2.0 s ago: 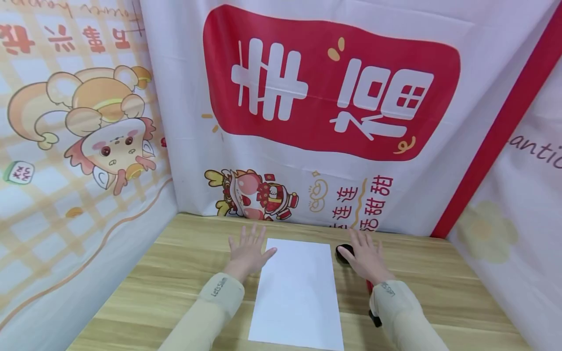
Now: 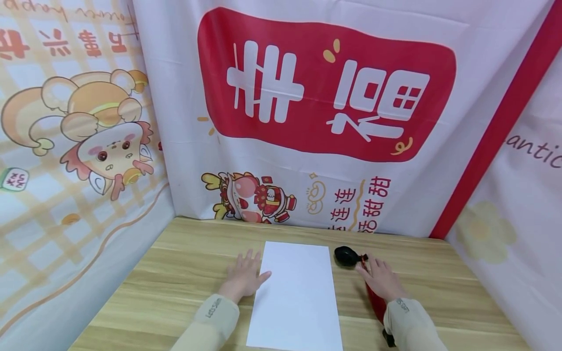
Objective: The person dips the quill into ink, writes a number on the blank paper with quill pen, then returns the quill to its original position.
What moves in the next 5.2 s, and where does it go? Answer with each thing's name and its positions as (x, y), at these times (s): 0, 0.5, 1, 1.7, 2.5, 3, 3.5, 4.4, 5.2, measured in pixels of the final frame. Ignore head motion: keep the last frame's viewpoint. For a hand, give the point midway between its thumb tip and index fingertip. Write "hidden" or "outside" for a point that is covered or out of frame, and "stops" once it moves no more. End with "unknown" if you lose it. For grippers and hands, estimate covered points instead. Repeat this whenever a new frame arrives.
red feather quill pen: (372, 292) (372, 292) (372, 292) (372, 292) (369, 289) (369, 287) (372, 286) (371, 285) (358, 266)
right hand: (358, 259) (358, 261) (357, 263) (358, 267) (360, 279) (361, 273) (362, 264) stops

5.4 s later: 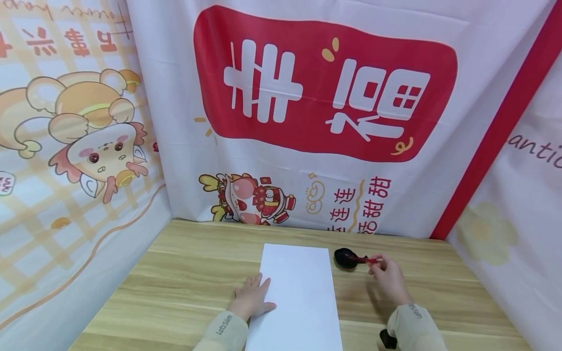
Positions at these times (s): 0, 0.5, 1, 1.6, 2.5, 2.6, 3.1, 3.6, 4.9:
red feather quill pen: (364, 260) (382, 249) (383, 250) (381, 250) (383, 254) (383, 255) (380, 254) (380, 254) (372, 247)
right hand: (365, 261) (364, 257) (363, 258) (358, 257) (355, 252) (355, 253) (355, 255) (355, 255) (349, 248)

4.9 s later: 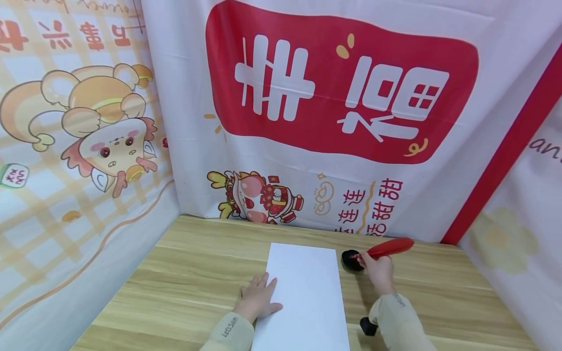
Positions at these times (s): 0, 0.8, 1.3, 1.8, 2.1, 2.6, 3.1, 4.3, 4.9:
red feather quill pen: (382, 251) (353, 247) (342, 248) (336, 249) (334, 250) (331, 249) (331, 251) (329, 254) (328, 256)
right hand: (358, 250) (330, 251) (322, 254) (317, 255) (314, 256) (315, 254) (315, 254) (312, 258) (311, 261)

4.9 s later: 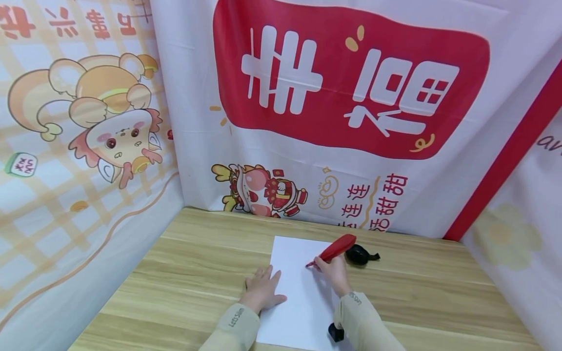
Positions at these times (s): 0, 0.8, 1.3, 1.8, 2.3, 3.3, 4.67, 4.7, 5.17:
red feather quill pen: (332, 251) (333, 254) (334, 256) (334, 258) (334, 260) (335, 265) (343, 269) stops
right hand: (315, 255) (315, 259) (314, 263) (315, 264) (314, 268) (316, 273) (324, 281) stops

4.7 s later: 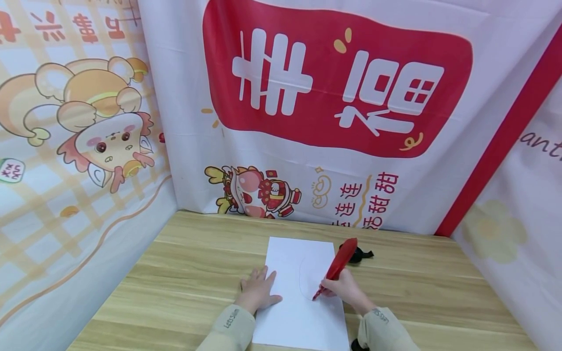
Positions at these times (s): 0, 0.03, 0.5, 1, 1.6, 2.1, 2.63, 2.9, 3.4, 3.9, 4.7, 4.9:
red feather quill pen: (336, 267) (336, 267) (340, 267) (345, 266) (351, 264) (353, 262) (355, 259) (355, 258) (356, 256) (355, 255) (353, 253) (351, 252)
right hand: (318, 279) (318, 279) (322, 280) (327, 281) (334, 277) (336, 275) (337, 273) (337, 272) (338, 268) (337, 267) (333, 264) (331, 263)

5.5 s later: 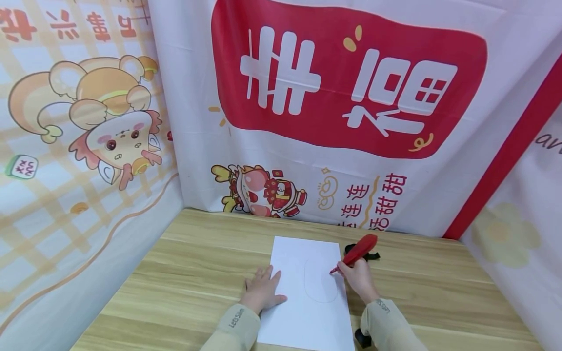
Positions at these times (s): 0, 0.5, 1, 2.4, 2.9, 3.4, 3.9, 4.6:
red feather quill pen: (355, 253) (351, 253) (349, 252) (337, 253) (333, 254) (331, 254) (329, 255) (342, 250)
right hand: (335, 263) (331, 262) (330, 261) (318, 262) (316, 261) (311, 265) (311, 265) (322, 257)

